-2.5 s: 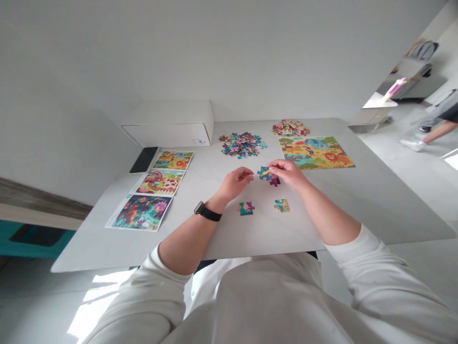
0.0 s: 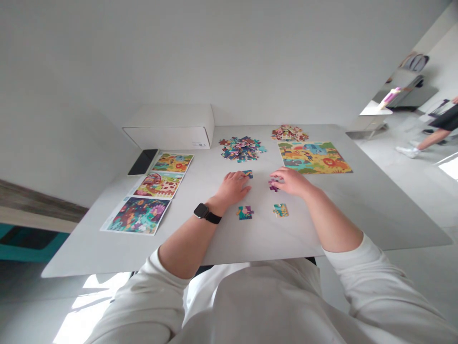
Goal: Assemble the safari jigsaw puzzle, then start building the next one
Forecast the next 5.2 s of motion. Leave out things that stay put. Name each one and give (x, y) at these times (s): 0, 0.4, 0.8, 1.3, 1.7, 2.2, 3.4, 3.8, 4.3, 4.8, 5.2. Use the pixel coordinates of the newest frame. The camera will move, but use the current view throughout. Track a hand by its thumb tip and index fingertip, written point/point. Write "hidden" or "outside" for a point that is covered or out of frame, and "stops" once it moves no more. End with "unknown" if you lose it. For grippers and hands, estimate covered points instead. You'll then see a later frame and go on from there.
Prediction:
dark blue corner puzzle piece: hidden hidden hidden hidden hidden (221, 152) (252, 182) (252, 181) (279, 162) (274, 166) (268, 169)
left hand: (249, 187)/(251, 181) (248, 186)/(250, 178) (248, 186)/(251, 179) (243, 182)/(246, 176) (220, 161)/(216, 153) (224, 160)/(219, 150) (245, 190)/(250, 178) (247, 190)/(248, 177) (250, 192)/(254, 187) (251, 196)/(255, 195) (251, 196)/(255, 195)
right hand: (271, 183)/(268, 178) (275, 177)/(272, 173) (275, 176)/(272, 174) (274, 176)/(270, 174) (272, 177)/(268, 176) (273, 177)/(269, 176) (256, 186)/(255, 179) (255, 186)/(255, 177) (283, 161)/(284, 159) (276, 163)/(273, 162) (273, 165)/(268, 163)

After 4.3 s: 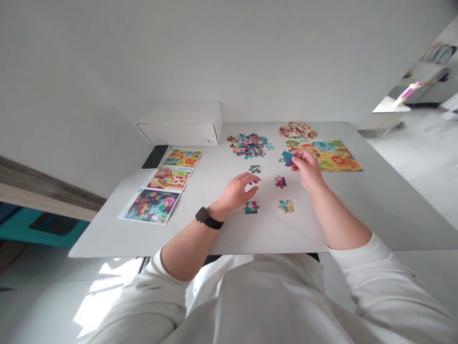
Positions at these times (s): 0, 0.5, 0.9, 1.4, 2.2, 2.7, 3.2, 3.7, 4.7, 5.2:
dark blue corner puzzle piece: (286, 159) (281, 163) (274, 165) (276, 167) (276, 168) (276, 167) (276, 167) (276, 170) stops
left hand: (256, 187)/(261, 182) (257, 191)/(261, 190) (257, 192)/(261, 190) (250, 176)/(253, 173) (250, 178)/(254, 173) (250, 179)/(253, 172) (272, 201)/(280, 195) stops
right hand: (290, 157)/(291, 155) (283, 160)/(280, 159) (280, 162)/(275, 160) (280, 168)/(274, 169) (284, 167)/(273, 168) (284, 169)/(278, 167) (281, 171)/(273, 168) (280, 174)/(274, 171) (282, 175)/(275, 175) (282, 174)/(275, 175)

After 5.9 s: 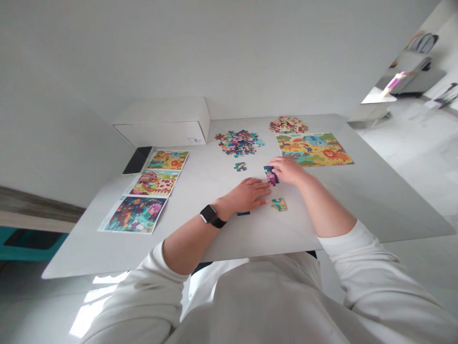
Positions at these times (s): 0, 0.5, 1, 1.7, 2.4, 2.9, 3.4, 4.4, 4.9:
left hand: (267, 202)/(273, 193) (266, 201)/(272, 193) (267, 201)/(272, 193) (239, 176)/(241, 169) (239, 178)/(242, 172) (232, 172)/(236, 167) (233, 174)/(238, 168) stops
right hand: (272, 170)/(266, 168) (270, 167)/(268, 165) (273, 162)/(267, 160) (268, 175)/(266, 174) (269, 169)/(267, 171) (271, 159)/(267, 157) (245, 150)/(242, 145) (240, 146)/(237, 144) (237, 150)/(235, 146)

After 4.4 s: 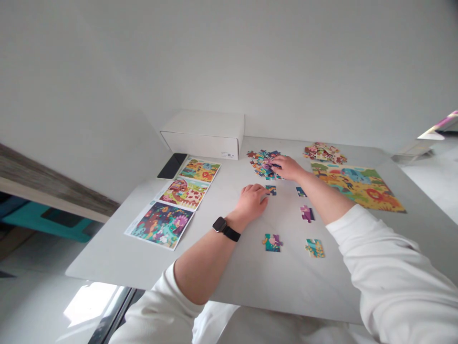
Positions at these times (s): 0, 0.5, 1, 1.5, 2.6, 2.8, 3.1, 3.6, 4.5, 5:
orange, yellow and teal puzzle piece: hidden hidden hidden hidden (266, 150) (279, 153) (305, 175) (304, 198) (294, 223) (299, 229)
left hand: (265, 199)/(270, 194) (266, 199)/(271, 194) (266, 199)/(271, 195) (266, 199)/(271, 195) (266, 200)/(271, 195) (266, 200)/(271, 195) (266, 199)/(271, 194) (284, 202)/(282, 196) (291, 221)/(284, 218) (294, 234)/(297, 222)
right hand: (273, 167)/(269, 164) (269, 171)/(267, 165) (263, 167)/(261, 161) (259, 166)/(259, 163) (265, 152)/(267, 151) (278, 153)/(282, 148) (308, 179)/(308, 167) (306, 201)/(311, 196) (299, 219)/(297, 215) (304, 230)/(302, 227)

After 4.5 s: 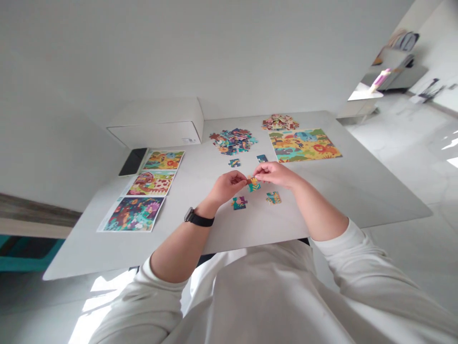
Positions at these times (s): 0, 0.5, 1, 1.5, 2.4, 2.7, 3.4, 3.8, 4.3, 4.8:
orange, yellow and teal puzzle piece: (253, 183) (257, 188) (260, 196) (263, 199) (264, 200) (264, 200) (262, 199) (262, 199) (255, 200) (255, 201)
left hand: (248, 182)/(245, 182) (253, 192)/(254, 182) (257, 202)/(263, 194) (261, 206)/(265, 199) (262, 205)/(264, 200) (262, 205)/(264, 200) (261, 206)/(265, 191) (258, 204)/(265, 193) (240, 205)/(241, 192) (234, 210)/(236, 200)
right hand: (253, 179)/(254, 177) (260, 186)/(259, 185) (265, 189)/(266, 188) (274, 196)/(272, 191) (275, 196)/(270, 193) (275, 197)/(271, 194) (275, 198)/(270, 194) (276, 197)/(270, 194) (272, 196)/(268, 191) (259, 204)/(254, 199)

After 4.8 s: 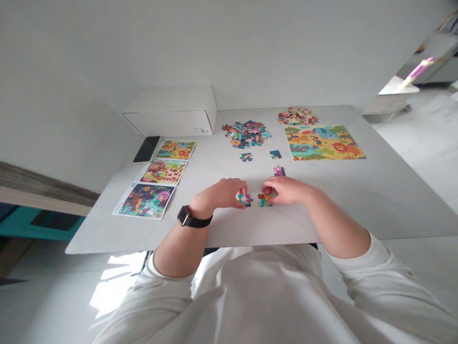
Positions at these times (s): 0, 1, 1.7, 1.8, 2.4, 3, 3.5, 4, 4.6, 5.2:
blue puzzle piece with orange curl: hidden hidden (244, 144) (243, 145) (262, 169) (257, 175) (256, 174) (256, 172) stops
left hand: (243, 206)/(245, 196) (234, 175)/(234, 174) (231, 173)/(232, 170) (229, 171)/(230, 166) (244, 167)/(244, 163) (249, 173)/(248, 176) (249, 173)/(246, 178) (248, 172)/(245, 176) (250, 170)/(246, 176) (254, 176)/(251, 180)
right hand: (269, 203)/(264, 196) (258, 146)/(256, 144) (241, 152)/(241, 145) (242, 152)/(241, 144) (266, 169)/(262, 153) (260, 174)/(258, 164) (260, 171)/(258, 165) (274, 151)/(273, 152) (258, 173)/(258, 168) (259, 171)/(262, 166)

